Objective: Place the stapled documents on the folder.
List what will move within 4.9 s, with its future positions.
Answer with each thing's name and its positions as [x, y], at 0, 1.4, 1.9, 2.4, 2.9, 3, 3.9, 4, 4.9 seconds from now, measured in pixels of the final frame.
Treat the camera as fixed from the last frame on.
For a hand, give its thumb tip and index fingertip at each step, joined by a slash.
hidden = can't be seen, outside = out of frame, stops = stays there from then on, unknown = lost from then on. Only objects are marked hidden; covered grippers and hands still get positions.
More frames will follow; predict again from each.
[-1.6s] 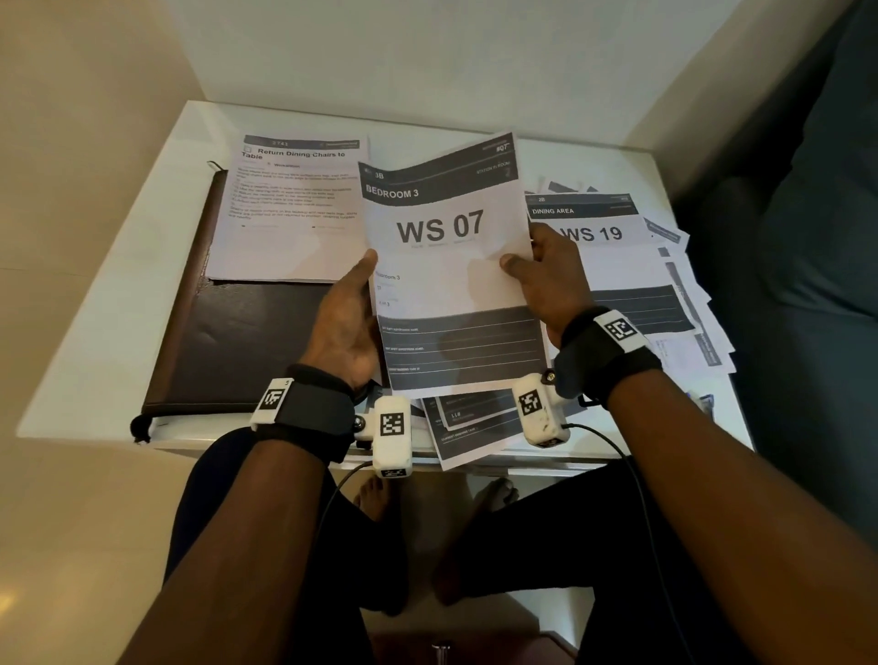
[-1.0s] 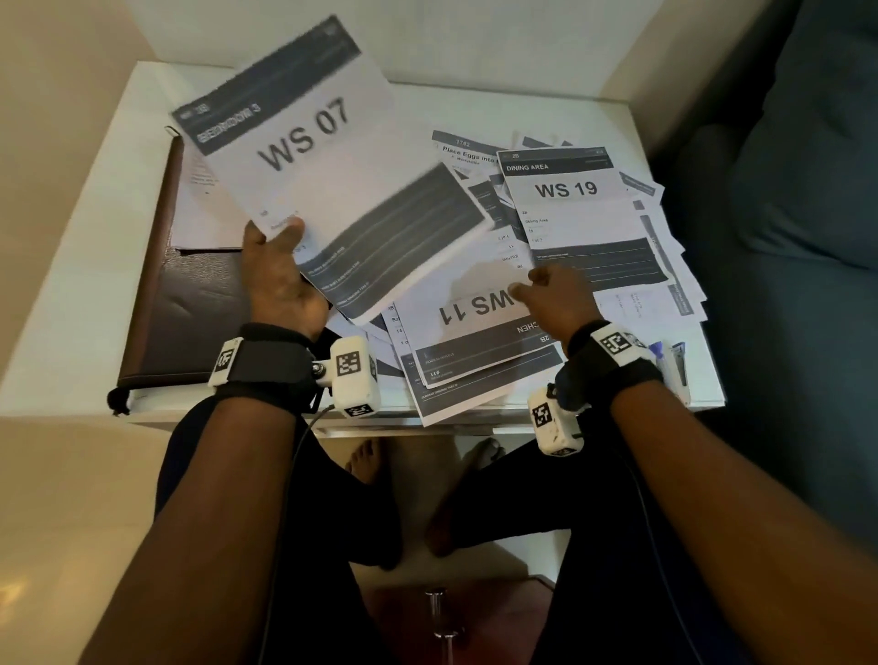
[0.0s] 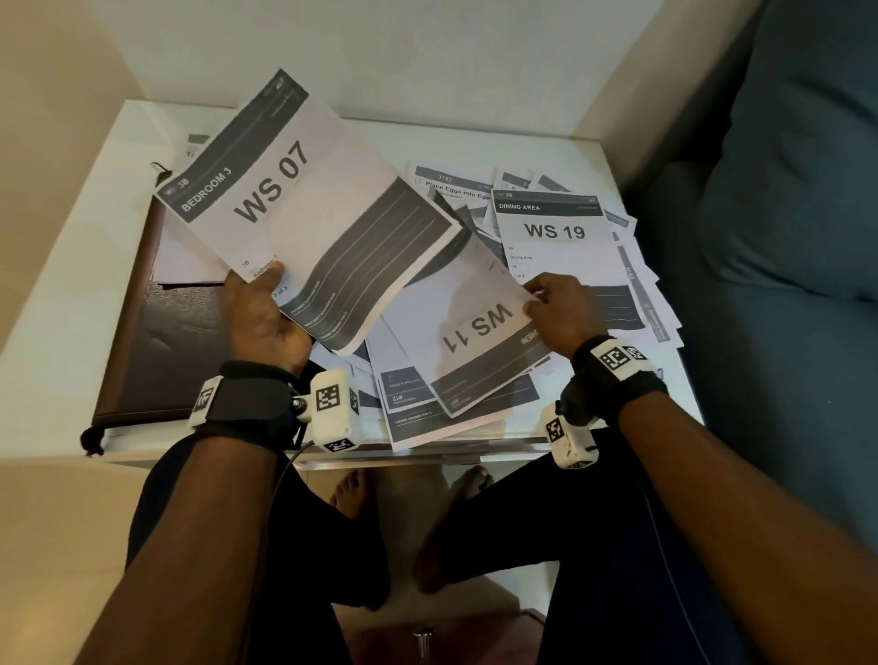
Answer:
WS 07 Bedroom paper stack: [309, 213] [418, 303] [416, 311] [408, 290] [380, 256] [384, 242] [407, 257] [399, 248] [413, 257]
WS 11 Kitchen sheet: [460, 304] [521, 260] [540, 260] [558, 232] [615, 168] [593, 190] hidden hidden hidden
left hand: [288, 270]/[273, 248] [375, 326]/[356, 269] [367, 315]/[357, 282] [336, 276]/[341, 251] [291, 247]/[299, 229] [287, 245]/[291, 227] [333, 248]/[318, 234] [323, 254]/[315, 234] [348, 253]/[325, 217]
right hand: [531, 299]/[521, 294] [583, 279]/[566, 258] [587, 266]/[595, 248] [630, 241]/[620, 223] [701, 158]/[708, 131] [665, 169]/[663, 141] [473, 165]/[455, 169] [485, 108]/[455, 142] [456, 272]/[463, 235]

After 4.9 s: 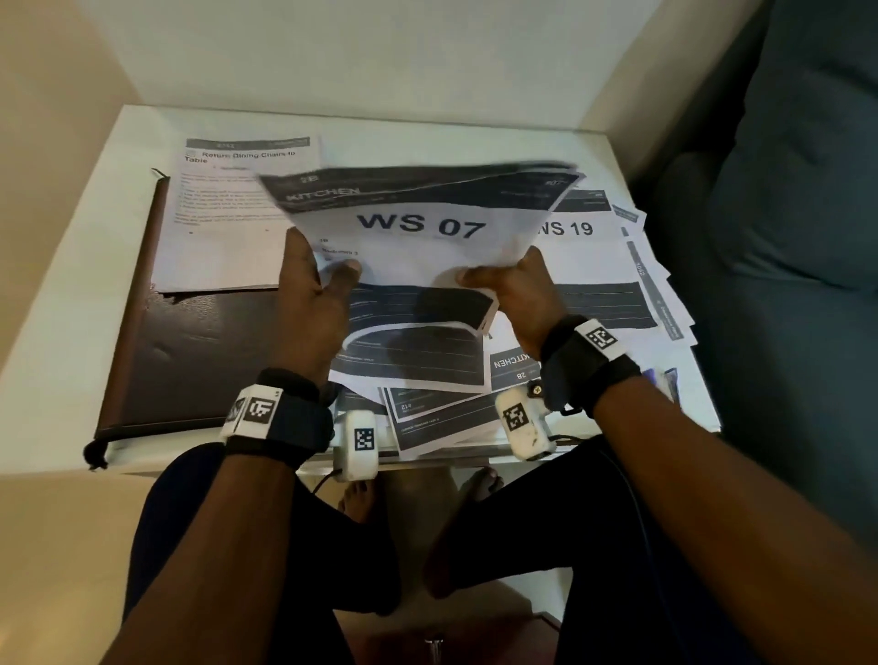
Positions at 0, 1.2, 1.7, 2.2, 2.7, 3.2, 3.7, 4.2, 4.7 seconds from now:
WS 07 Bedroom paper stack: [416, 261] [271, 195] [322, 230] [335, 223] [346, 232] [355, 234] [351, 227] [343, 232] [305, 214]
WS 13 Balcony sheet: [412, 350] [443, 292] [372, 203] hidden hidden hidden hidden hidden hidden
WS 12 Kitchen sheet: [508, 357] [508, 357] [508, 357] [508, 357] [508, 357] [488, 324] [482, 284] [474, 342] [497, 341]
left hand: [349, 258]/[324, 222] [249, 255]/[263, 247] [305, 275]/[318, 256] [295, 271]/[298, 255] [298, 270]/[311, 243] [303, 274]/[296, 233] [310, 278]/[320, 272] [319, 285]/[332, 274] [293, 281]/[306, 267]
right hand: [461, 274]/[467, 235] [511, 319]/[512, 304] [450, 308]/[441, 285] [417, 322]/[408, 293] [476, 294]/[437, 305] [484, 388]/[533, 358] [542, 332]/[556, 310] [550, 344]/[538, 332] [531, 244]/[549, 259]

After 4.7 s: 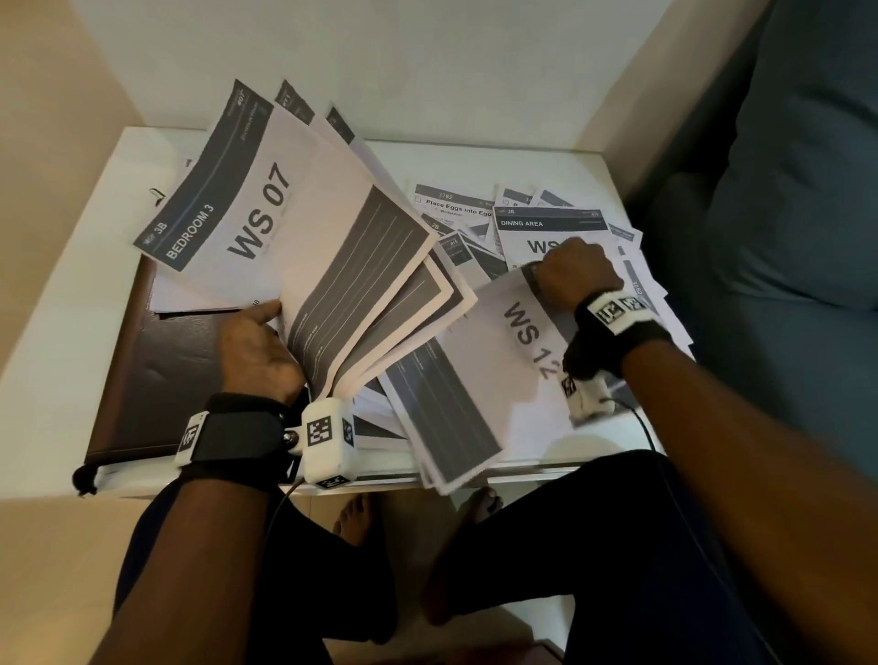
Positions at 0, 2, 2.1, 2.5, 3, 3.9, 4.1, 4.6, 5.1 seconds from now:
WS 07 Bedroom paper stack: [302, 236] hidden [289, 319] [299, 303] [400, 325] [420, 243] [435, 255] [426, 242] [361, 226]
WS 13 Balcony sheet: hidden hidden [407, 332] [337, 282] hidden hidden hidden hidden hidden
WS 12 Kitchen sheet: [494, 363] [555, 193] [544, 194] [443, 293] hidden hidden hidden hidden hidden
right hand: [528, 264]/[545, 279] [643, 197]/[637, 190] [636, 196]/[630, 188] [520, 281]/[512, 276] [488, 307]/[467, 328] [487, 285]/[492, 255] [472, 310]/[495, 264] [470, 301]/[475, 277] [441, 277]/[435, 269]

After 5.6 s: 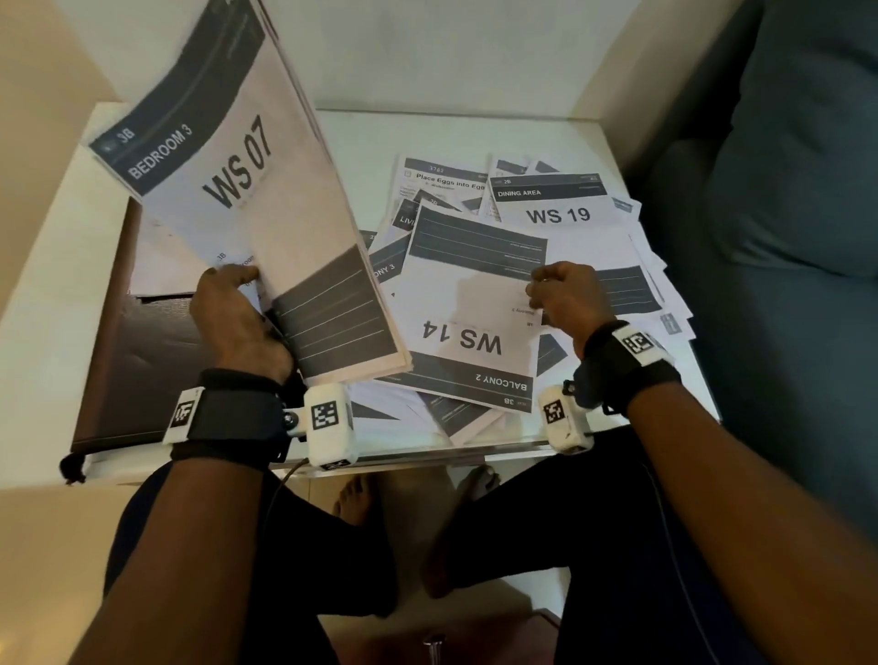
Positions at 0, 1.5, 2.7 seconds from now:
WS 07 Bedroom paper stack: [268, 206] [293, 215] [297, 220]
WS 14 Balcony sheet: [464, 308] [444, 253] [450, 289]
left hand: [262, 266]/[253, 271] [281, 266]/[294, 258] [289, 275]/[302, 262]
right hand: [532, 287]/[531, 276] [513, 231]/[517, 212] [472, 291]/[506, 240]

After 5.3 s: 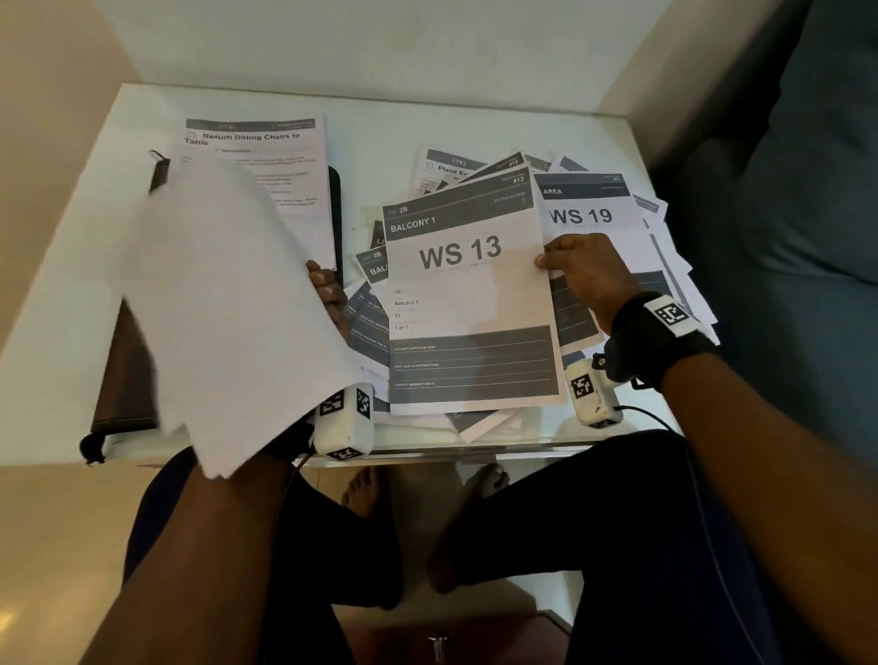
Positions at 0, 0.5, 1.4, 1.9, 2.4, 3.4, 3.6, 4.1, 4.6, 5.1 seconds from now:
WS 07 Bedroom paper stack: hidden hidden [416, 242] [437, 139] [450, 214] [311, 212] [288, 209] [319, 222] [349, 220] [319, 201]
WS 13 Balcony sheet: [469, 292] [429, 261] hidden hidden hidden hidden hidden hidden hidden hidden
WS 14 Balcony sheet: [565, 308] [535, 282] hidden hidden hidden hidden hidden hidden hidden hidden
WS 15 Balcony sheet: [484, 388] [484, 388] [484, 388] [484, 388] [484, 388] [484, 388] [487, 337] [489, 318] [502, 289] [378, 220]
right hand: [537, 259]/[534, 261] [522, 224]/[507, 227] [514, 272]/[499, 263] [515, 231]/[523, 206] [501, 266]/[513, 238] [525, 286]/[531, 266] [489, 306]/[521, 255] [510, 249]/[508, 238] [460, 176]/[454, 182] [362, 119]/[395, 186]

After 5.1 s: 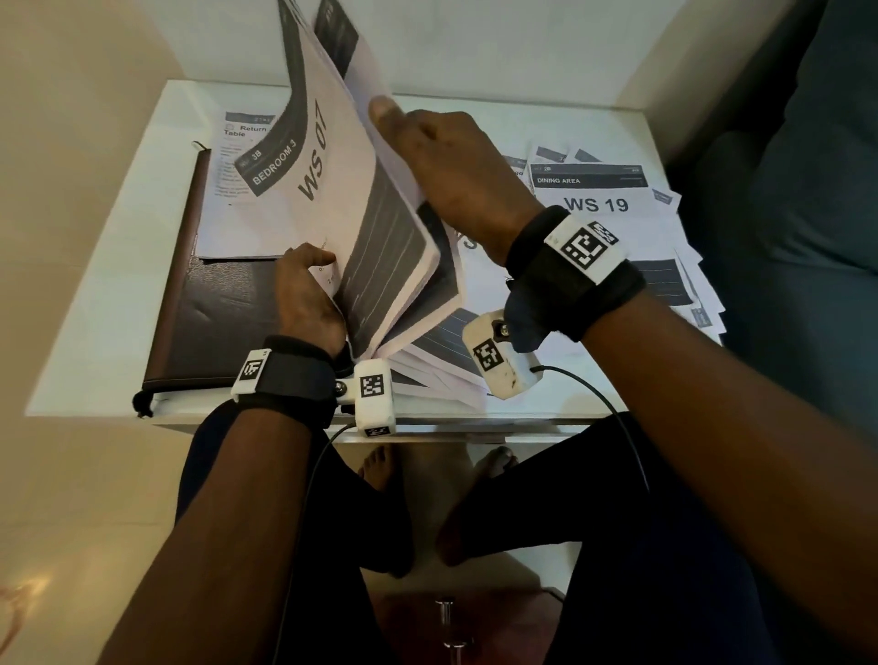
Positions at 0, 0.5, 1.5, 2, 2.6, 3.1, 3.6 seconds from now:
WS 07 Bedroom paper stack: [346, 185] [410, 154] [336, 154] [282, 172] [284, 170] [288, 174] [295, 176]
WS 16 Living Room sheet: [460, 308] [460, 308] [460, 308] [459, 281] [452, 294] [456, 295] [481, 283]
left hand: [338, 257]/[338, 256] [359, 221]/[311, 189] [307, 226]/[278, 196] [291, 251]/[297, 248] [308, 250]/[321, 255] [310, 253]/[329, 259] [315, 253]/[325, 251]
right hand: [387, 109]/[414, 168] [485, 207]/[480, 194] [496, 213]/[484, 195] [493, 294]/[534, 300] [482, 320]/[534, 294] [488, 324]/[536, 280] [526, 296]/[534, 280]

